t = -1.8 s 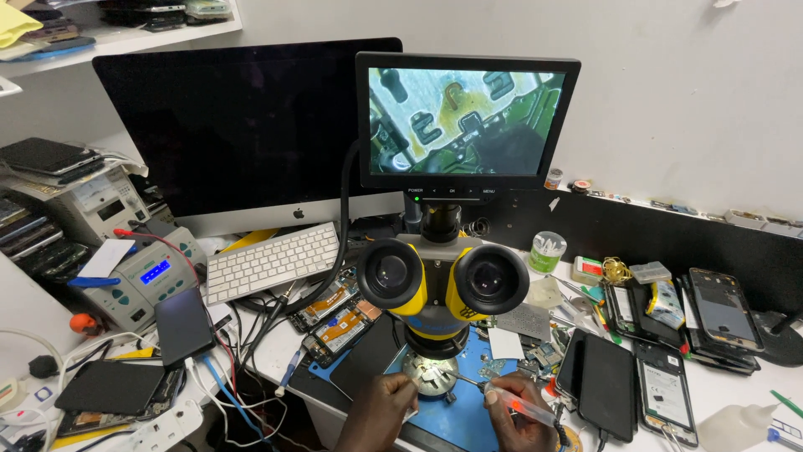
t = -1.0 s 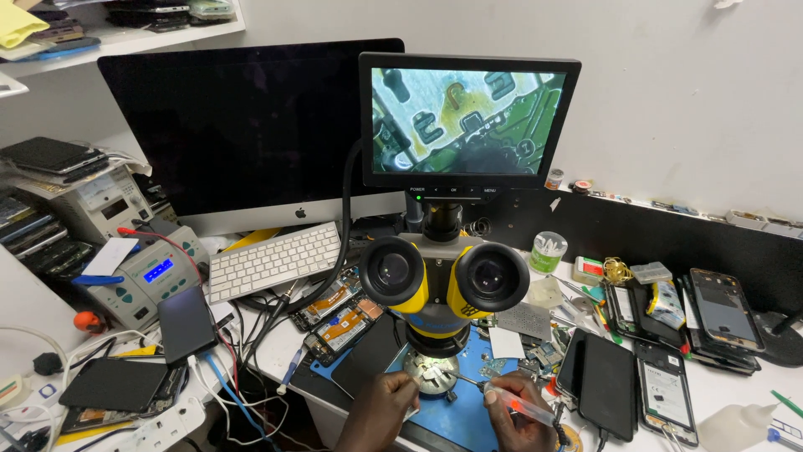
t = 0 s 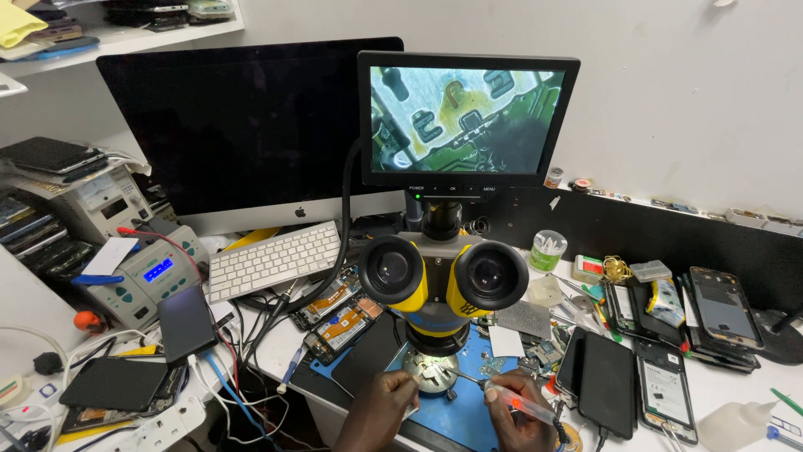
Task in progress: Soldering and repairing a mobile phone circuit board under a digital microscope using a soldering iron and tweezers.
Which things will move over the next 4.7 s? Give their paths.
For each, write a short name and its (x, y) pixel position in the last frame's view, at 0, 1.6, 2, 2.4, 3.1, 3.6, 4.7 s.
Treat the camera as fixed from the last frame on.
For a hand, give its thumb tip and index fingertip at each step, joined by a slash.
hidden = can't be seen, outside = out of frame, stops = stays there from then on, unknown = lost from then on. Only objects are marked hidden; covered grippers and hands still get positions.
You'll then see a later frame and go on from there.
soldering iron with clear red-lit handle: (519, 403) outside outside (550, 438) (598, 429) (521, 415) (517, 430)
thin strip of desoldering braid: (412, 409) hidden outside (391, 437) hidden hidden hidden
left hand: (414, 382)/(409, 407) outside outside (411, 428)/(410, 439) (505, 404)/(502, 380) (434, 390)/(417, 353) (411, 396)/(406, 363)
right hand: (492, 385)/(491, 382) outside outside (520, 418)/(521, 408) (570, 408)/(573, 398) (494, 396)/(494, 393) (488, 414)/(489, 407)

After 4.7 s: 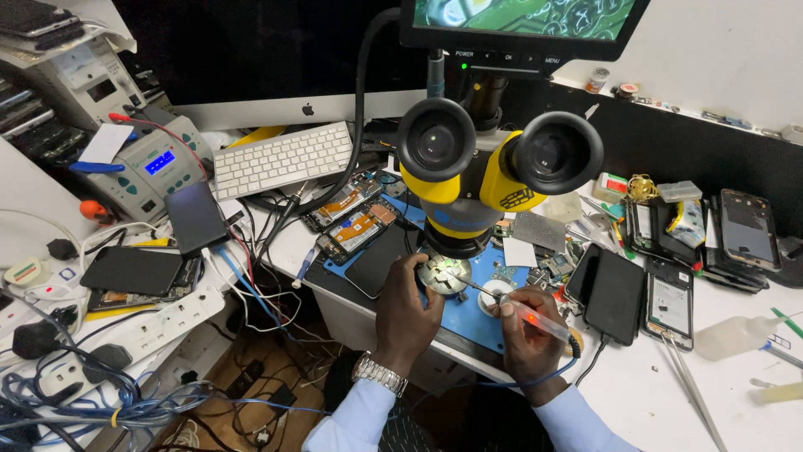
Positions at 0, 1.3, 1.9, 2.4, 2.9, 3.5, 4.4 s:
soldering iron with clear red-lit handle: (534, 320) (530, 316) (525, 315) (523, 316) (525, 315) (524, 315) (574, 335)
left hand: (428, 288)/(425, 257) (439, 285)/(432, 256) (439, 287)/(430, 257) (439, 287)/(429, 257) (438, 287)/(429, 257) (439, 286)/(430, 256) (466, 299)/(466, 290)
right hand: (507, 305)/(507, 299) (504, 301)/(505, 294) (501, 303)/(502, 297) (500, 303)/(502, 295) (500, 301)/(501, 296) (501, 301)/(503, 295) (550, 312)/(558, 297)

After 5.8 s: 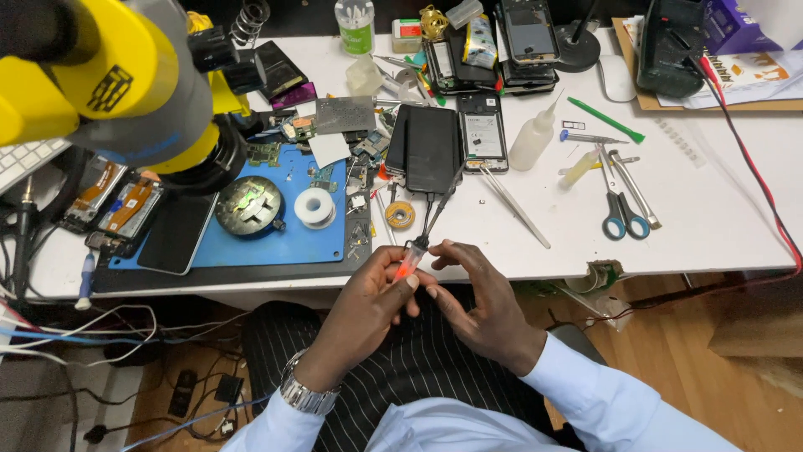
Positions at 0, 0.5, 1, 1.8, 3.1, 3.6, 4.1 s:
soldering iron with clear red-lit handle: (408, 265) (409, 254) (390, 269) (393, 273) (293, 267) (266, 290) (258, 312)
clear syringe of yellowish flux: (578, 169) (578, 169) (578, 169) (578, 169) (373, 226) (349, 231) (336, 188)
left hand: (418, 274)/(425, 262) (415, 256)/(425, 273) (396, 264)/(408, 287) (410, 267)/(417, 271) (310, 249)/(322, 236) (282, 281)/(283, 246) (269, 299)/(275, 274)
right hand: (433, 288)/(444, 245) (453, 247)/(451, 236) (461, 226)/(457, 228) (572, 161)/(607, 160) (346, 228)/(374, 206) (298, 250)/(330, 221) (275, 205)/(307, 185)

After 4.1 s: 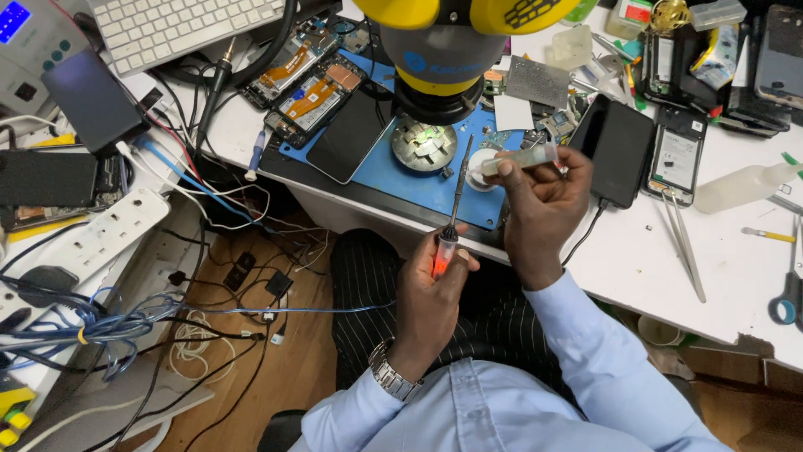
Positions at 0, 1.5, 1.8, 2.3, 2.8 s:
soldering iron with clear red-lit handle: (443, 257) (390, 255) (389, 257) (394, 260) (416, 259)
clear syringe of yellowish flux: (521, 158) (475, 112) (474, 114) (488, 102) (613, 163)
left hand: (463, 251)/(468, 228) (406, 251)/(413, 240) (407, 252)/(413, 240) (411, 254)/(417, 238) (422, 261)/(437, 242)
right hand: (507, 163)/(548, 154) (449, 120)/(482, 110) (453, 118)/(487, 111) (466, 109)/(497, 95) (616, 190)/(631, 138)

